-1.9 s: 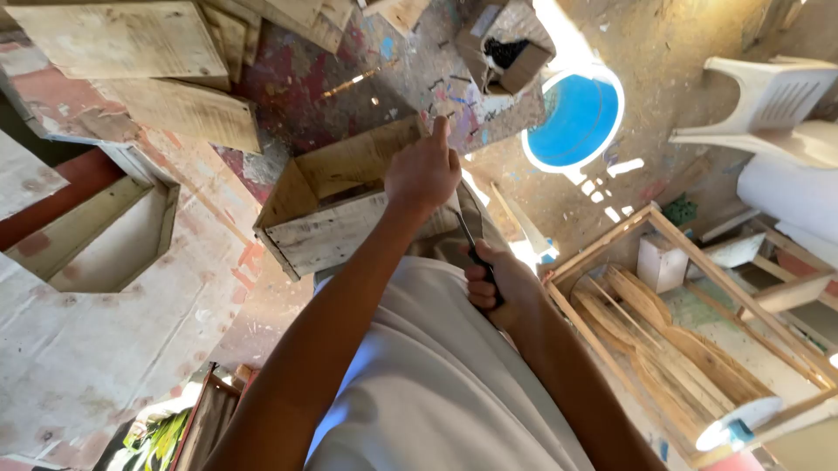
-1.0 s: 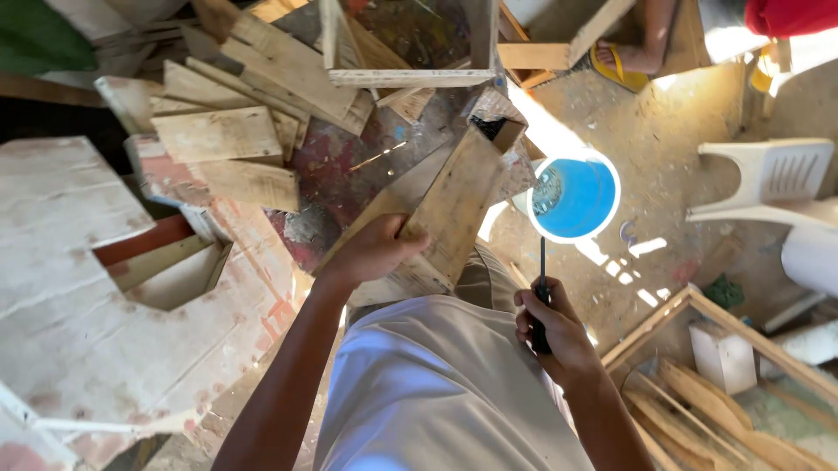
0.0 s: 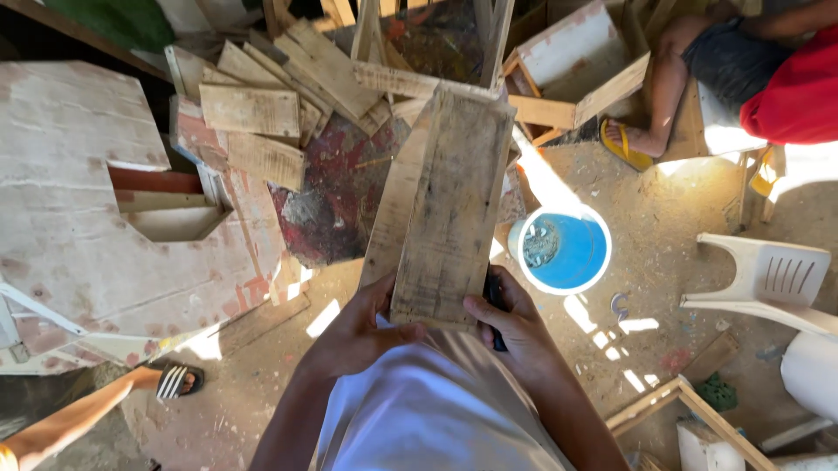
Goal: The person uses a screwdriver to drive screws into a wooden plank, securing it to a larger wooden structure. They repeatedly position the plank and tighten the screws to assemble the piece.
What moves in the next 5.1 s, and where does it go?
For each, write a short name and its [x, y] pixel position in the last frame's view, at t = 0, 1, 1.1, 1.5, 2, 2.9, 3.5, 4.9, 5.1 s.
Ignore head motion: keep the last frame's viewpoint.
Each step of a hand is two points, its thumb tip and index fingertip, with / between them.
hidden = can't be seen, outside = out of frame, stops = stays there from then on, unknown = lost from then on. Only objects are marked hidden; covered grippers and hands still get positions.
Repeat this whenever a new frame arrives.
wooden box frame: [445, 209] [435, 192] [430, 170] [406, 145] [417, 192] [415, 196] [369, 178] stops
black-handled screwdriver: [494, 304] [502, 97] [493, 95] [445, 190] [462, 255] [471, 262] [497, 198] [502, 136] [507, 142]
left hand: [431, 332]/[440, 284] [427, 270]/[432, 277] [428, 257]/[411, 256] [383, 224]/[383, 221] [415, 259]/[407, 252] [406, 230]/[400, 223] [366, 211]/[366, 201] [396, 241]/[374, 228] [383, 243]/[368, 232]
right hand: [465, 298]/[468, 276] [479, 101]/[482, 87] [472, 105]/[474, 81] [429, 210]/[432, 190] [441, 267]/[454, 253] [458, 265]/[459, 268] [484, 205]/[493, 214] [490, 143]/[493, 139] [500, 144]/[495, 142]

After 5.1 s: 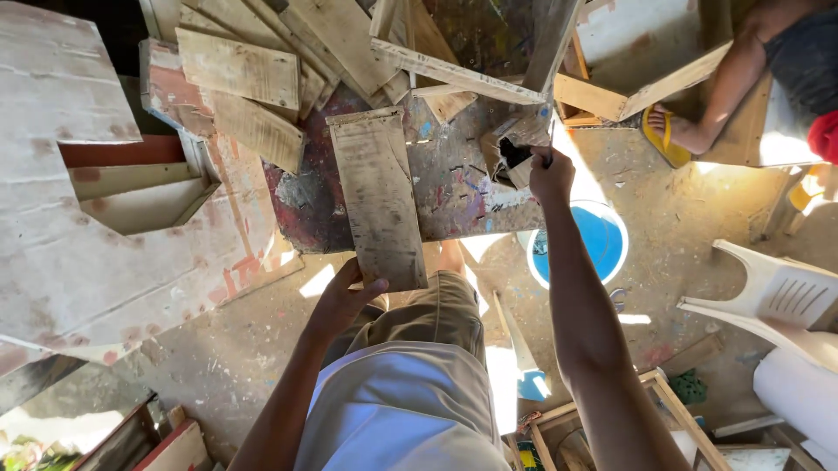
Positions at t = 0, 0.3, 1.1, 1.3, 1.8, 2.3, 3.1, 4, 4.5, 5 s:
black-handled screwdriver: [547, 154] [543, 238] [474, 335] [457, 309] [451, 307] [449, 305] [450, 292] [447, 295] [449, 292] [453, 323]
left hand: [393, 281]/[376, 255] [371, 276]/[366, 249] [395, 269]/[389, 238] [401, 274]/[392, 240] [403, 272]/[402, 249] stops
right hand: [538, 156]/[533, 152] [538, 214]/[533, 212] [454, 317]/[458, 311] [434, 298]/[438, 292] [426, 296]/[432, 292] [423, 296]/[429, 291] [425, 285]/[429, 282] [421, 288]/[427, 286] [424, 285]/[428, 282] [434, 326]/[460, 308]

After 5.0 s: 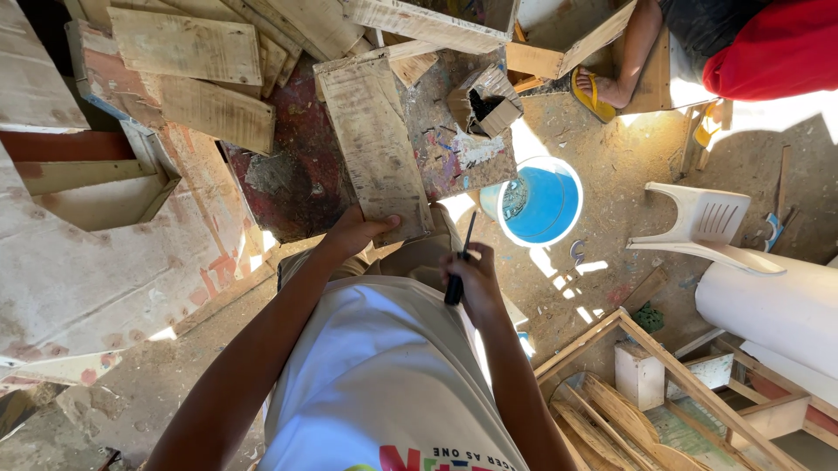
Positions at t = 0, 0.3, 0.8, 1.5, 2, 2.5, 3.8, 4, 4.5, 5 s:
black-handled screwdriver: [462, 259] [458, 278] [452, 268] [457, 255] [455, 249] stops
right hand: [447, 264]/[465, 246] [456, 297]/[458, 270] [459, 282]/[452, 260] [465, 276]/[476, 241] [458, 262]/[466, 253] [452, 260]/[473, 252] [461, 255]/[490, 255] [463, 266]/[485, 262] [461, 276]/[472, 253] [459, 261]/[483, 252]

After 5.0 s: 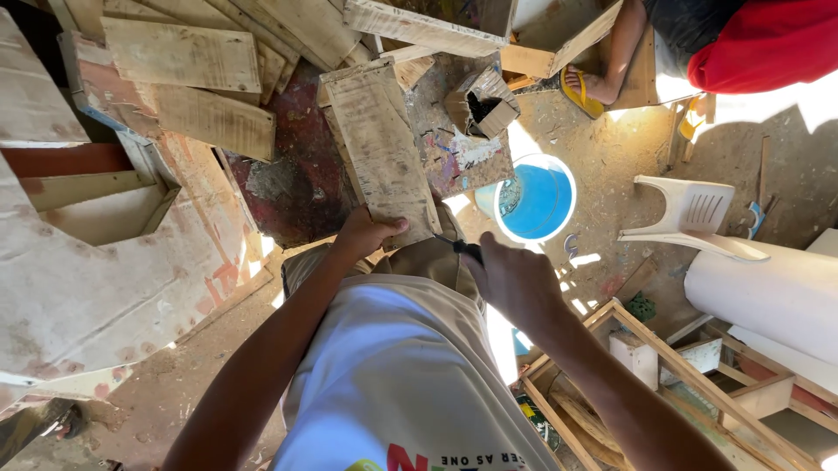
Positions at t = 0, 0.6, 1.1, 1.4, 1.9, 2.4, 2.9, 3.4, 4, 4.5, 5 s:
right hand: [468, 262]/[491, 253] [471, 264]/[484, 256] [466, 245]/[482, 224] [458, 249]/[482, 246] [478, 258]/[499, 241] [475, 272]/[488, 257] [460, 255]/[482, 245] [472, 271]/[470, 257] [469, 251]/[491, 239] [467, 262]/[487, 249] [455, 262]/[460, 250]

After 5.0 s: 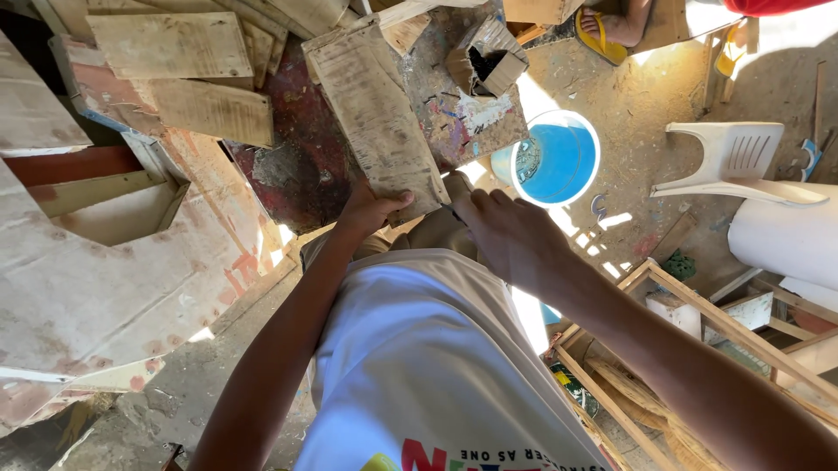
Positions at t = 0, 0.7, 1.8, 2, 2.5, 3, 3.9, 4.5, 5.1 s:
left hand: [419, 192]/[396, 178] [417, 194]/[398, 170] [413, 191]/[389, 169] [415, 190]/[392, 165] [411, 194]/[389, 171] [419, 191]/[394, 167] [420, 189]/[394, 162] [418, 189]/[392, 163] [413, 192]/[385, 164]
right hand: [461, 231]/[466, 217] [476, 239]/[488, 210] [457, 231]/[466, 220] [468, 210]/[492, 196] [452, 226]/[467, 217] [455, 213]/[478, 203] [465, 220]/[466, 205] [460, 211]/[475, 196] [473, 227]/[483, 217]

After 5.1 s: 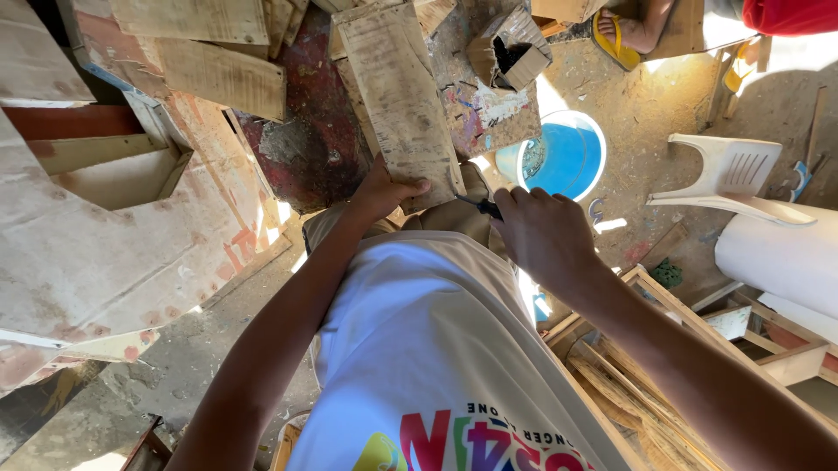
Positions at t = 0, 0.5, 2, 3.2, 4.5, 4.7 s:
wooden box frame: [397, 105] [388, 100] [389, 189] [390, 167] [394, 160] [394, 158]
black-handled screwdriver: [484, 207] [496, 231] [526, 181] [510, 167] stops
left hand: [434, 181]/[406, 150] [448, 174]/[444, 162] [467, 154]/[453, 141] [471, 159]/[458, 152] [468, 161]/[454, 163] [470, 160]/[455, 163]
right hand: [499, 222]/[511, 212] [509, 250]/[523, 248] [533, 200]/[535, 200] [521, 172]/[524, 201] [538, 198]/[528, 180] [521, 192]/[525, 184]

